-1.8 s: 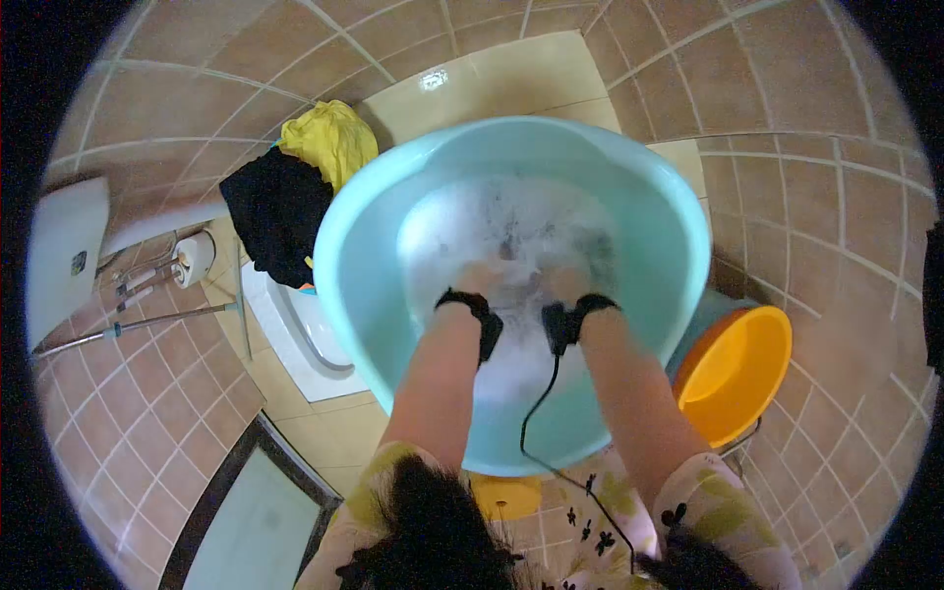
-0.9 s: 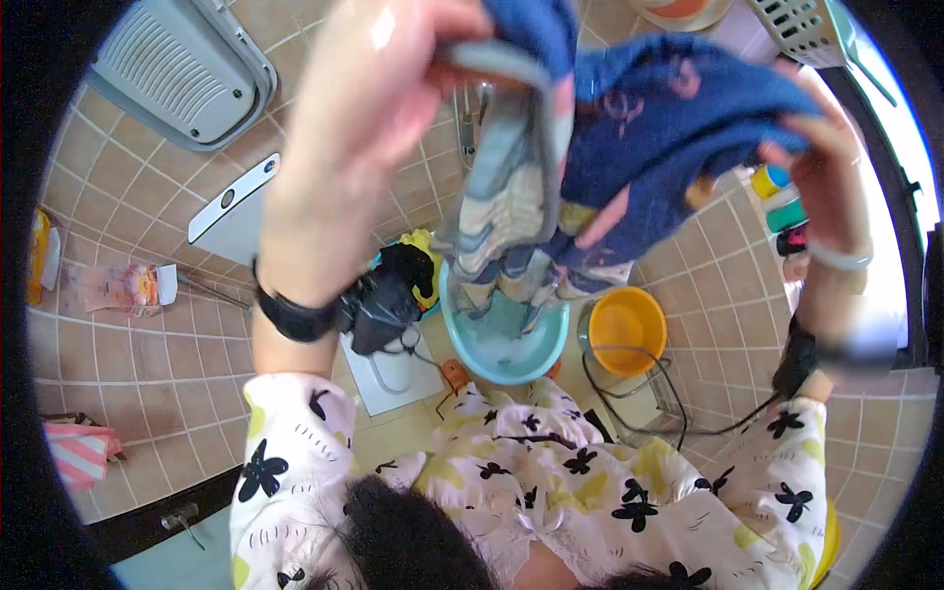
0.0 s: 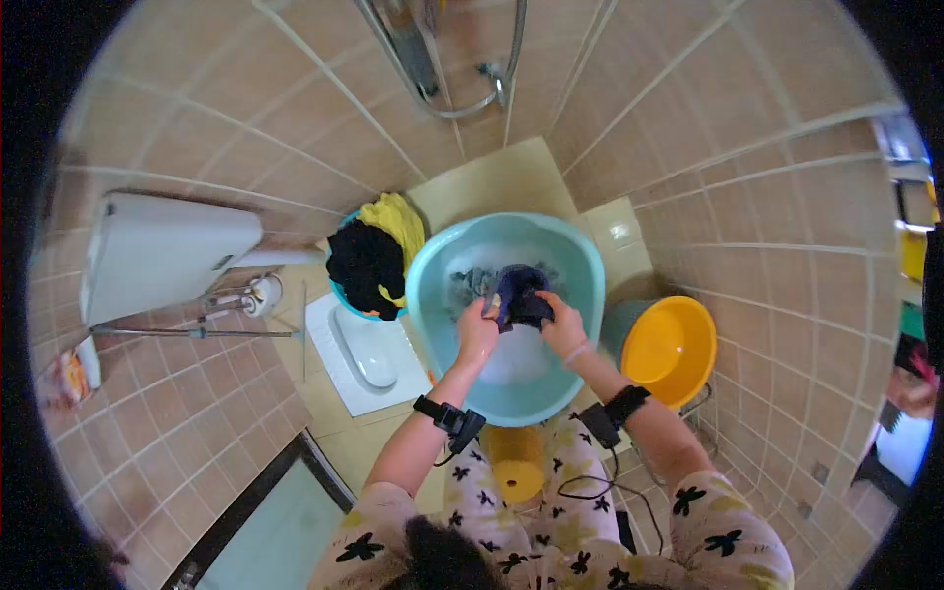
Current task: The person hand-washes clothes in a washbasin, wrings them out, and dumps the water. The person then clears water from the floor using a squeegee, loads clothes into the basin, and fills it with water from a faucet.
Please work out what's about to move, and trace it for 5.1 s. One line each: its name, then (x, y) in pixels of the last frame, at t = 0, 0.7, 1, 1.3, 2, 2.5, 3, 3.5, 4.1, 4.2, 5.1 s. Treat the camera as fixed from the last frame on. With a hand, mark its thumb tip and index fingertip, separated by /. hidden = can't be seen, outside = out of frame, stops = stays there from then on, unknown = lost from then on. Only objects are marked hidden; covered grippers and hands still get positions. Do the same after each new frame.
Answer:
blue patterned towel: (509, 294) (499, 281) (502, 295) (554, 493) hidden outside hidden (711, 552) (611, 441) (591, 434) (576, 411)
left hand: (491, 310)/(490, 300) (483, 287)/(485, 287) (476, 340)/(476, 343) (360, 470)/(382, 473) unknown
right hand: (546, 323)/(536, 297) (523, 283)/(525, 281) (550, 330)/(538, 321) (759, 462)/(730, 448) unknown

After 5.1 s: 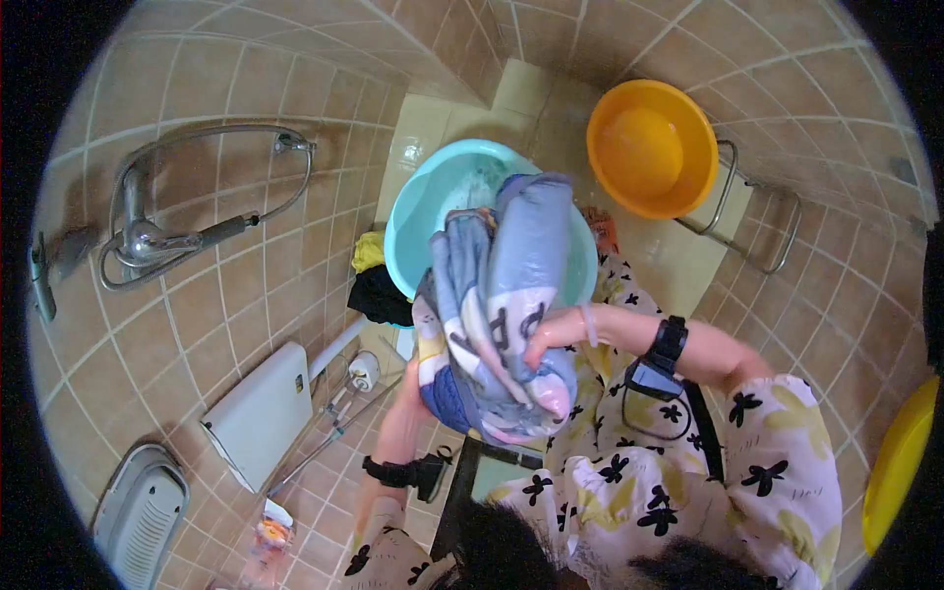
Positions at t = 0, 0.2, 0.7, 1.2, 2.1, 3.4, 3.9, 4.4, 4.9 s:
blue patterned towel: (494, 310) (476, 325) (491, 312) (487, 324) (474, 334) (505, 347) (521, 329) (532, 330) (537, 332)
left hand: (418, 342)/(448, 337) (439, 342)/(450, 343) (455, 351)/(445, 339) (452, 353)/(451, 370) (411, 387)/(454, 373) (469, 317)/(469, 321) (472, 326)/(471, 336) (485, 329)/(477, 329) (495, 334)/(480, 329)
right hand: (528, 365)/(529, 369) (497, 393)/(493, 389) (496, 387)/(467, 364) (523, 308)/(504, 317) (545, 340)/(531, 354) (515, 389)/(503, 387) (537, 339)/(533, 319) (557, 349)/(564, 325) (563, 334)/(564, 332)

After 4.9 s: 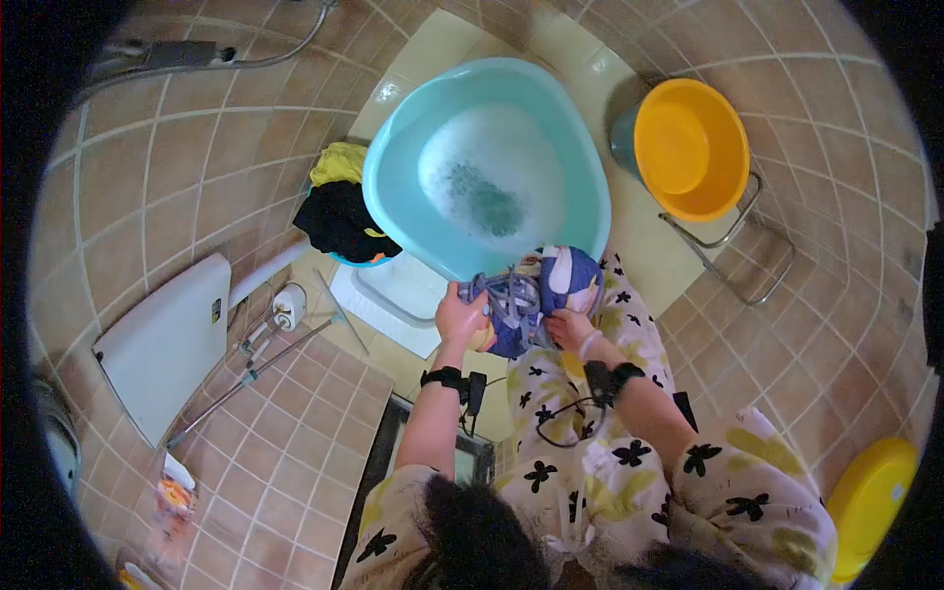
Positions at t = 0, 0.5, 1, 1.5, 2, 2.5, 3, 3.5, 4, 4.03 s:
blue patterned towel: (528, 302) (509, 282) (504, 288) (500, 282) (433, 353) (458, 354) (472, 308) (465, 291) (475, 287) (474, 286)
left hand: (484, 293)/(463, 284) (487, 306)/(465, 293) (476, 335)/(462, 318) (440, 314)/(438, 320) (321, 245)/(338, 238) (402, 262)/(390, 249) (432, 277)/(427, 281) (403, 275)/(412, 286) (414, 302)/(412, 289) (417, 301)/(413, 289)
right hand: (554, 311)/(552, 310) (511, 245)/(538, 249) (506, 220)/(526, 221) (555, 234)/(534, 240) (532, 510)/(424, 437) (492, 477)/(442, 462) (506, 371)/(472, 348) (510, 246)/(500, 253) (529, 231)/(512, 242) (528, 232)/(511, 243)

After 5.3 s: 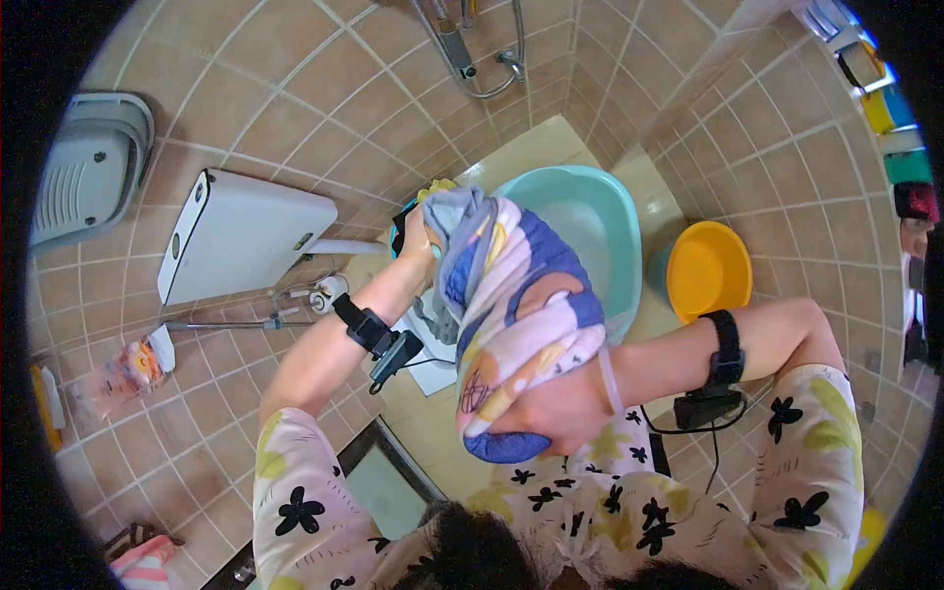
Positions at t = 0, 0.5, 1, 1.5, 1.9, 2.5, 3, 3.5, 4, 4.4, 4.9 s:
blue patterned towel: (513, 310) (508, 297) (504, 295) (501, 299) (501, 300) (509, 332) (592, 322) (719, 304) (710, 275) stops
large turquoise tub: (568, 243) (568, 243) (568, 243) (568, 243) (568, 243) (568, 243) (568, 243) (568, 243) (568, 243) (547, 256) (555, 248)
left hand: (444, 197)/(462, 197) (466, 211)/(470, 216) (461, 221)/(463, 230) (460, 241)/(463, 249) (458, 250)/(461, 258) (448, 285)/(451, 285) (527, 302)/(536, 300) (691, 269)/(684, 271) (589, 307)/(586, 315) (535, 339)/(524, 348) (537, 319)/(530, 325)
right hand: (526, 448)/(462, 425) (520, 402)/(483, 397) (505, 386)/(492, 376) (500, 385)/(483, 378) (505, 384)/(484, 378) (566, 393)/(533, 393) (655, 324)/(668, 303) (764, 309)/(776, 297) (698, 313)/(701, 305) (602, 338)/(607, 333) (615, 311)/(619, 318)

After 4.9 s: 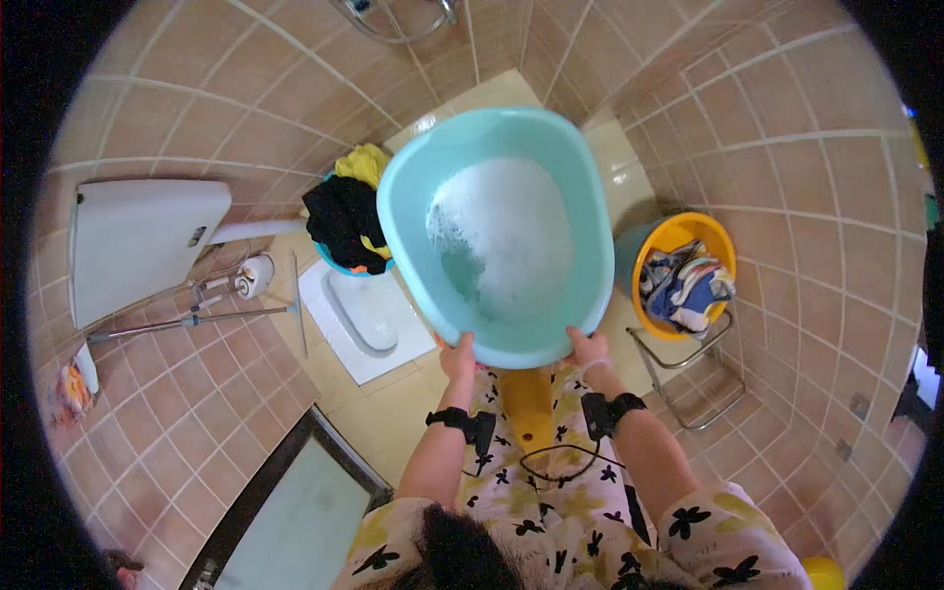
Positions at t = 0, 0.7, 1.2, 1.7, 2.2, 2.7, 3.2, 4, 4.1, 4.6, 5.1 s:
large turquoise tub: (499, 239) (506, 230) (508, 257) (517, 264) (515, 261) (511, 262) (505, 265) (519, 260) (522, 265) (480, 275) (452, 334)
left hand: (470, 333)/(462, 336) (449, 214)/(449, 224) (466, 228)/(454, 239) (481, 231)/(457, 244) (478, 229)/(458, 244) (498, 226)/(465, 245) (497, 228)/(465, 243) (488, 229)/(491, 246) (479, 228)/(481, 245) (580, 195)/(578, 203) (628, 254)/(622, 264)
right hand: (569, 328)/(574, 333) (562, 213)/(564, 225) (566, 222)/(567, 235) (576, 256)/(580, 243) (578, 243)/(579, 242) (603, 252)/(597, 234) (606, 245)/(600, 231) (611, 241)/(602, 233) (606, 241)/(601, 235) (616, 271)/(612, 268) (590, 335)/(592, 343)

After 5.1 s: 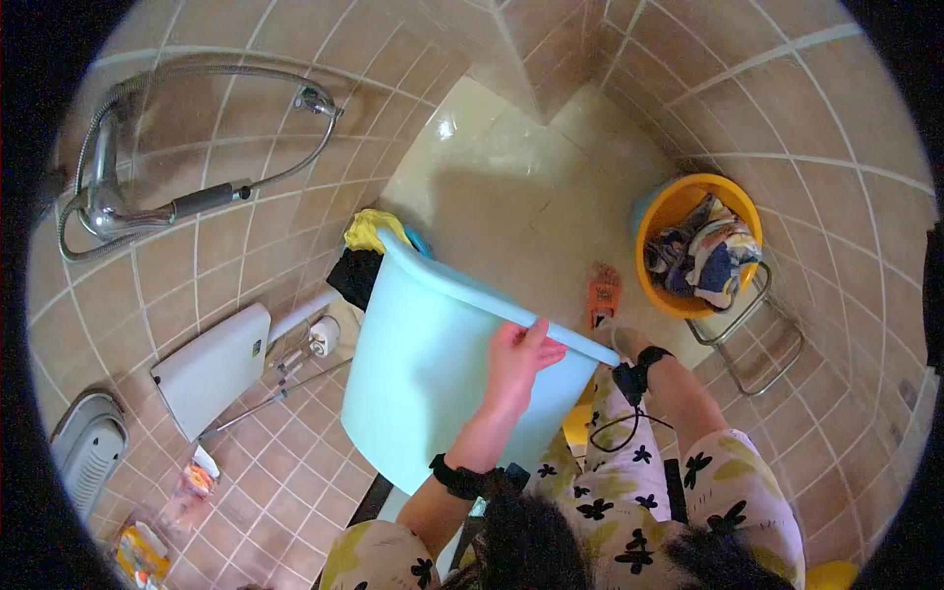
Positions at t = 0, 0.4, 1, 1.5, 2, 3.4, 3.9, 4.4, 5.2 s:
large turquoise tub: (465, 376) (483, 351) (476, 209) (471, 167) (471, 167) (471, 167) (471, 167) hidden hidden
long-handled squeegee: (277, 394) (277, 394) (277, 394) (277, 394) (277, 394) (277, 394) (275, 396) (283, 408) (394, 501)
frosted glass door: (289, 535) (289, 535) (289, 535) (289, 535) (289, 535) outside outside outside outside
left hand: (544, 321)/(546, 326) (508, 347)/(512, 360) (484, 318)/(485, 317) (450, 296)/(451, 293) (468, 407)/(475, 407) outside outside outside outside
right hand: (592, 347)/(597, 353) (602, 336)/(609, 346) (567, 248)/(589, 206) (433, 164)/(437, 126) (326, 68)/(326, 62) (320, 474)/(324, 471) (234, 461)/(230, 459) (231, 479)/(229, 473) (372, 563)/(371, 558)

